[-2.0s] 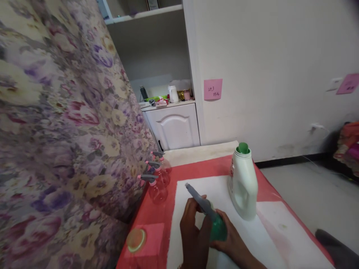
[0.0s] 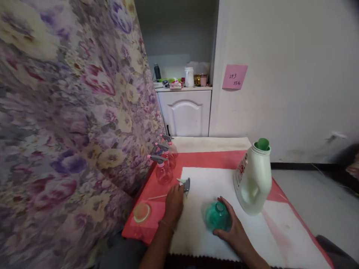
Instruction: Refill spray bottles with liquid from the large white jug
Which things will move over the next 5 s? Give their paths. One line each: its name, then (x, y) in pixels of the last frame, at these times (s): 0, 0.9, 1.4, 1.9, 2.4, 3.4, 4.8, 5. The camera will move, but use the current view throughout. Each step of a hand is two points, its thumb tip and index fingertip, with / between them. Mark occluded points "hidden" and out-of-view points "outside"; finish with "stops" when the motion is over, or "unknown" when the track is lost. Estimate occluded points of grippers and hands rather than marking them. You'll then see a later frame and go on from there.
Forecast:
green translucent spray bottle: (217, 217) (208, 193) (208, 189) stops
left hand: (179, 194)/(184, 189) (177, 194)/(180, 185) (175, 194)/(180, 184) (175, 192)/(180, 184) (177, 190)/(181, 183) stops
right hand: (217, 230)/(221, 199) (205, 203)/(213, 181) (237, 209)/(237, 199) (262, 187)/(261, 184) (260, 178)/(257, 191) (268, 201)/(267, 194) (325, 261)/(308, 243) outside/(302, 261)

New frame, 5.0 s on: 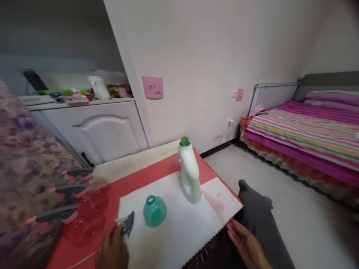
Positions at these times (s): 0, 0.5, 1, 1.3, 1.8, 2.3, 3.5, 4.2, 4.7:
large white jug with green spout: (190, 171) (190, 171) (187, 177) (188, 177) (197, 182) (200, 198) (199, 192) (199, 190) (199, 189)
left hand: (119, 240)/(121, 226) (132, 231)/(134, 219) (150, 209)/(150, 199) (149, 208)/(151, 201) (150, 216)/(150, 201) (153, 223)/(152, 202) stops
right hand: (238, 223)/(233, 221) (202, 190)/(201, 186) (189, 178)/(191, 189) (192, 174)/(194, 188) (199, 172)/(209, 187) (193, 194)/(202, 196) (186, 197)/(194, 191) (187, 196)/(193, 188) (188, 196)/(194, 187)

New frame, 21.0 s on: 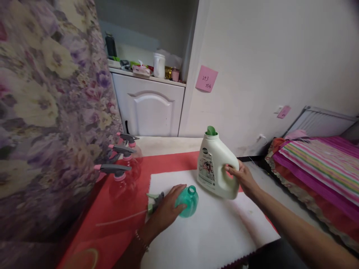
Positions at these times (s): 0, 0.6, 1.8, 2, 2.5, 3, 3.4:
green translucent spray bottle: (187, 202) (187, 201) (194, 205) (203, 212) (207, 217) stops
grey and green spray head with tube: (156, 201) (156, 201) (156, 207) (157, 205) (175, 191) (200, 173) (231, 181)
large white jug with green spout: (217, 165) (208, 166) stops
left hand: (183, 206)/(187, 186) (179, 209)/(185, 187) (146, 211)/(154, 210) (146, 210)/(154, 208) (171, 202)/(173, 194) (212, 187)/(197, 172) (238, 192)/(223, 181)
right hand: (225, 168)/(227, 164) (217, 178)/(219, 172) (192, 219)/(198, 192) (203, 229)/(209, 199) (204, 235)/(211, 203) stops

